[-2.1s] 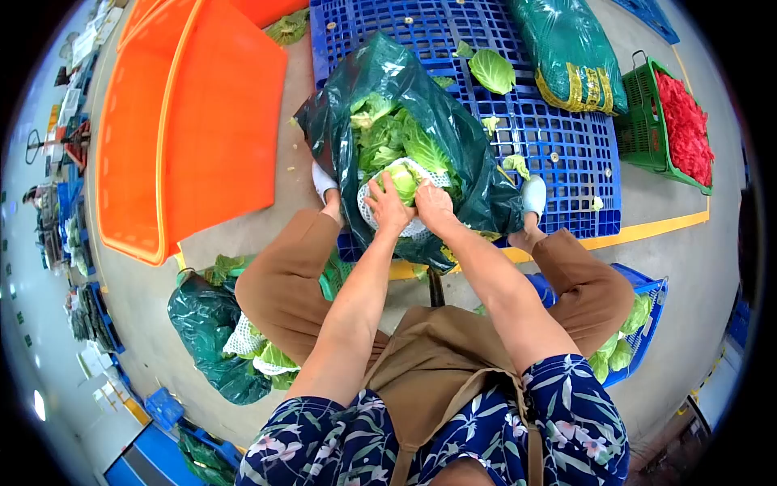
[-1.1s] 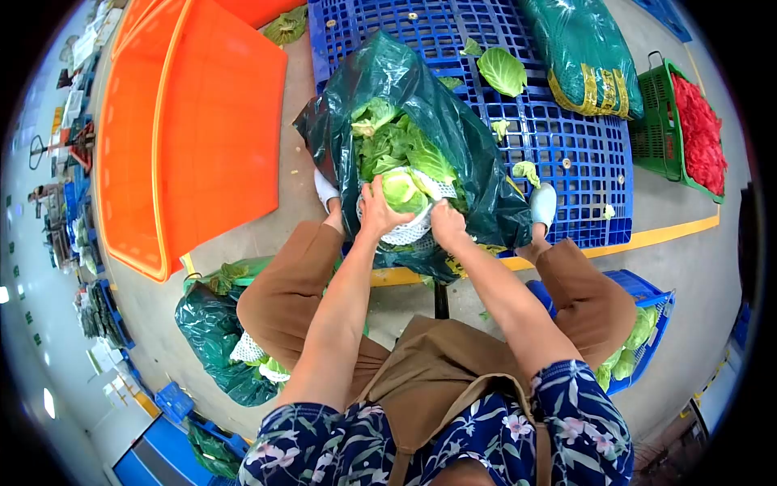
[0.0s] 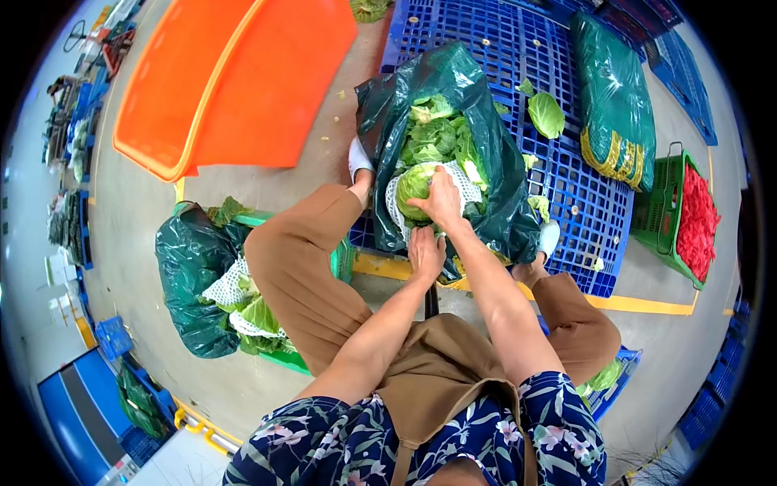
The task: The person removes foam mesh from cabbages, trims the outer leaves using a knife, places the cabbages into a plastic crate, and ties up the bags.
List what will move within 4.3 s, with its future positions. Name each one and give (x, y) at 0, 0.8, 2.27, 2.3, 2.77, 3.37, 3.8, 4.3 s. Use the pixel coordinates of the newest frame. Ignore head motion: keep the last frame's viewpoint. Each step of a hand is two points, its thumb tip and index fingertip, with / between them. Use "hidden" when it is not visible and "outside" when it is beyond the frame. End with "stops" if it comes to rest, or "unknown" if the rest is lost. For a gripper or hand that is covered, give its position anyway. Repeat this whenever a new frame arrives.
green cabbage: (419, 192) (468, 178) (531, 217) (530, 221) (523, 227) (558, 265) (626, 372) (612, 367)
curved knife with wooden handle: hidden (503, 171) (518, 257) (517, 260) (519, 281) (560, 335) (587, 376) (636, 379)
white foam mesh sleeve: (459, 188) (425, 182) (487, 151) (488, 153) (449, 177) (426, 195) (440, 183) (446, 193)
large veined outer cabbage leaf: hidden hidden (448, 134) (448, 135) (512, 163) (447, 172) (476, 200) (478, 203)
left hand: (440, 240)/(433, 234) (469, 190)/(440, 162) (523, 266)/(518, 244) (521, 267)/(519, 248) (507, 235)/(491, 237) (420, 179)/(416, 183) (461, 226)/(435, 215) (594, 427)/(614, 336)
right hand: (411, 201)/(438, 166) (493, 167)/(490, 170) (552, 240)/(536, 216) (551, 242)/(534, 218) (556, 268)/(536, 231) (570, 294)/(558, 252) (622, 375)/(643, 342) (623, 385)/(635, 343)

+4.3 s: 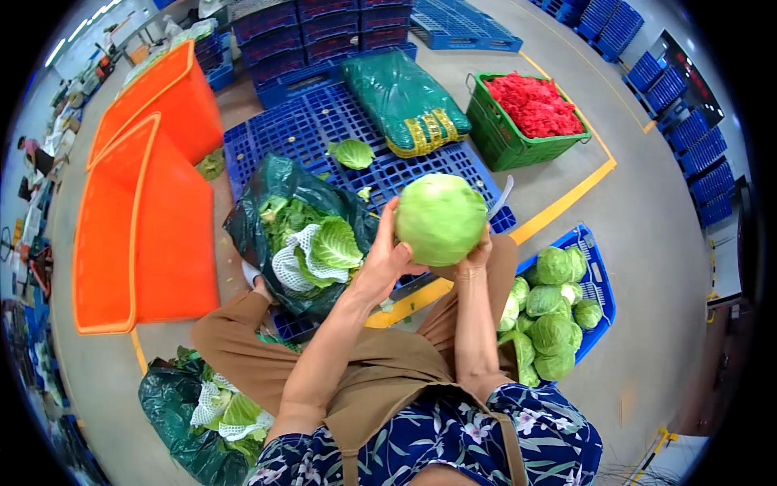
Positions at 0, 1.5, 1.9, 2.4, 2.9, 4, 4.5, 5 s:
green cabbage: (441, 220) (578, 311) (562, 292) stops
green cabbage: hidden hidden hidden hidden (279, 195) (285, 191) (284, 228) (298, 254)
curved knife with wooden handle: (494, 209) (598, 332) (596, 275) (290, 197) (284, 163) (291, 161) (291, 195) (303, 234)
white foam mesh sleeve: hidden hidden hidden hidden hidden (291, 191) (292, 225) (303, 250)
opened green plastic bag with yellow tape: (301, 233) (301, 233) (301, 233) (300, 228) (285, 220) (300, 233) stops
left hand: (405, 240)/(401, 202) (344, 239)/(337, 227) (291, 220)/(290, 219) (280, 214)/(280, 214) (265, 180)/(269, 186) (266, 182)/(272, 194) (266, 221)/(280, 252) (283, 252)/(282, 261)
right hand: (484, 222)/(460, 196) (599, 317)/(590, 318) (581, 272)/(592, 282) (286, 212)/(283, 210) (284, 168)/(289, 170) (291, 173)/(294, 175) (293, 211)/(294, 200) (304, 248)/(310, 233)

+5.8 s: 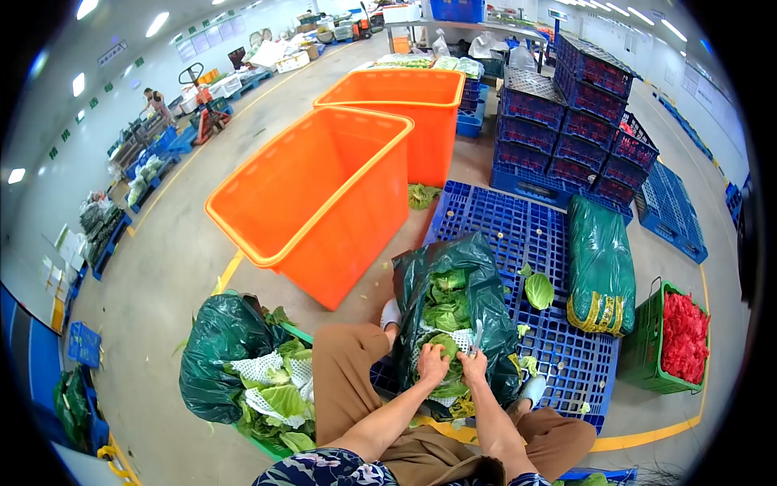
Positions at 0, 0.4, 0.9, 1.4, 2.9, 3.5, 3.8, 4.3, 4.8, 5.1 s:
green cabbage: (443, 352) (443, 344) (430, 347) (432, 339) (438, 342) (444, 336) (442, 337) (443, 336) (423, 330) (423, 326)
curved knife with wooden handle: (474, 343) (478, 340) (482, 336) (487, 332) hidden hidden hidden hidden hidden (482, 327)
left hand: (449, 356)/(441, 348) (451, 347)/(437, 330) (422, 348)/(413, 332) (432, 337)/(424, 315) (448, 345)/(423, 324) (457, 339)/(435, 318) (455, 337)/(434, 317) (453, 335)/(431, 316) (408, 321)/(417, 325) (398, 325)/(427, 324)
right hand: (459, 353)/(467, 350) (465, 355)/(470, 349) (472, 357)/(479, 351) (475, 340)/(485, 343) (457, 362)/(461, 358) (464, 352)/(466, 349) (461, 360)/(464, 358) (461, 363)/(463, 360) (468, 368)/(472, 364) (466, 341)/(473, 331)

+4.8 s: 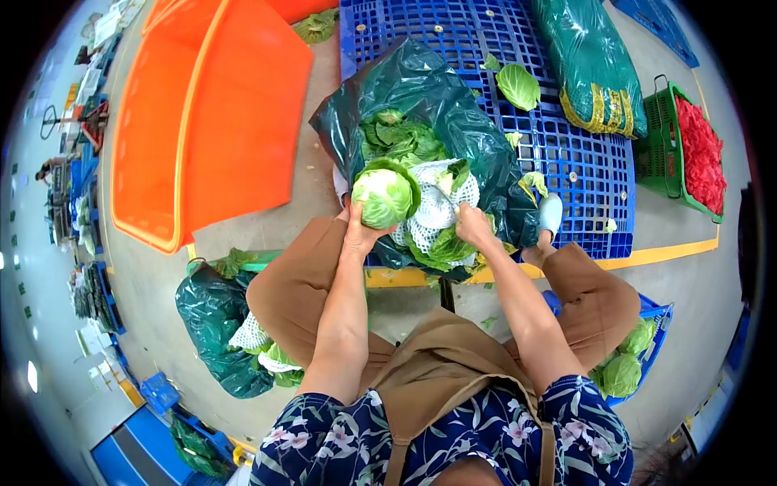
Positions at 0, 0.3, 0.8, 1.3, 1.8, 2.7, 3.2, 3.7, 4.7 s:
green cabbage: (384, 197) (374, 208) (413, 259) (409, 259) (443, 286) (609, 422) hidden hidden hidden
curved knife with wooden handle: hidden (457, 190) (479, 221) (535, 232) (533, 252) (607, 447) (652, 392) (574, 174) (521, 131)
opened green plastic bag with yellow tape: (422, 156) (422, 156) (422, 156) (422, 156) (422, 156) (422, 156) (422, 156) (431, 160) (454, 141)
loose round cabbage leaf: (518, 86) (518, 86) (518, 86) (518, 86) (518, 86) (518, 86) (518, 86) (518, 86) (509, 63)
curled outer cabbage leaf: hidden (391, 182) (419, 199) (451, 194) (438, 145) stops
left hand: (356, 201)/(373, 193) (340, 225)/(378, 201) (360, 274)/(409, 232) (350, 272)/(404, 233) (366, 279)/(440, 246) (538, 261)/(531, 244) (459, 299)/(461, 271) (451, 278)/(452, 271) (490, 62)/(485, 59)
right hand: (462, 223)/(464, 214) (441, 220)/(446, 198) (458, 242)/(451, 216) (498, 234)/(496, 220) (510, 267)/(496, 231) (611, 445)/(608, 431) (655, 384)/(653, 386) (572, 195)/(578, 180) (522, 143)/(523, 141)

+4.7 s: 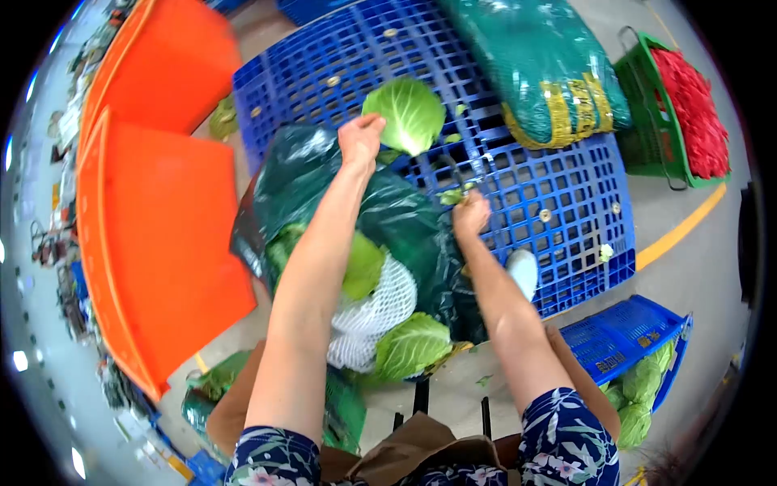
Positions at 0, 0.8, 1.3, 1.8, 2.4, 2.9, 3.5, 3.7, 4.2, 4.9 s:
curved knife with wooden handle: (461, 185) (426, 291) (416, 326) (405, 357) (473, 454) outside (270, 464) (265, 457) (277, 430) outside
opened green plastic bag with yellow tape: (364, 249) (334, 276) (351, 271) (351, 293) (166, 483) outside (273, 468) (272, 462) (295, 433) (286, 439)
loose round cabbage leaf: (404, 115) (267, 306) (267, 306) hidden hidden hidden hidden hidden hidden hidden
left hand: (383, 119)/(379, 116) (241, 260)/(238, 254) (257, 270)/(257, 261) (391, 366)/(375, 348) (112, 482)/(101, 473) outside outside outside (290, 452)/(279, 450) (291, 456)/(278, 453)
right hand: (465, 200)/(467, 197) (411, 309)/(423, 288) (461, 333)/(466, 329) (386, 366)/(389, 365) (422, 450)/(430, 424) outside (280, 468)/(266, 462) (274, 460)/(261, 454) (282, 434)/(274, 426) outside

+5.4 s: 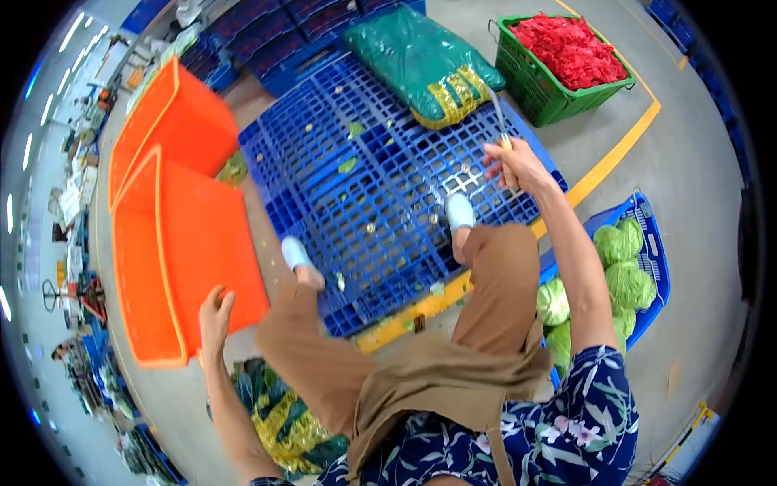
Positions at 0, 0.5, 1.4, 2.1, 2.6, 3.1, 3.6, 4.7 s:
curved knife with wooden handle: (504, 136) (488, 115) (426, 150) (422, 293) (412, 315) (407, 321) (402, 294) (611, 304)
sealed green bag of cabbages with yellow tape: (422, 66) (422, 66) (409, 92) (390, 193) stops
large orange plastic bin: (182, 258) (182, 258) (182, 258) (182, 258) (177, 260) (182, 279) (187, 273) (241, 237)
left hand: (237, 297)/(228, 291) (414, 111)/(397, 119) (363, 121)/(368, 126) (347, 274)/(344, 265) (184, 300)/(167, 296) (200, 320)/(194, 319) (199, 318)/(196, 316) (330, 275)/(320, 254)
right hand: (485, 149)/(489, 155) (485, 105)/(487, 106) (430, 138)/(428, 135) (425, 282)/(419, 282) (413, 299)/(406, 308) (395, 312)/(397, 313) (391, 305)/(394, 301) (597, 315)/(600, 315)

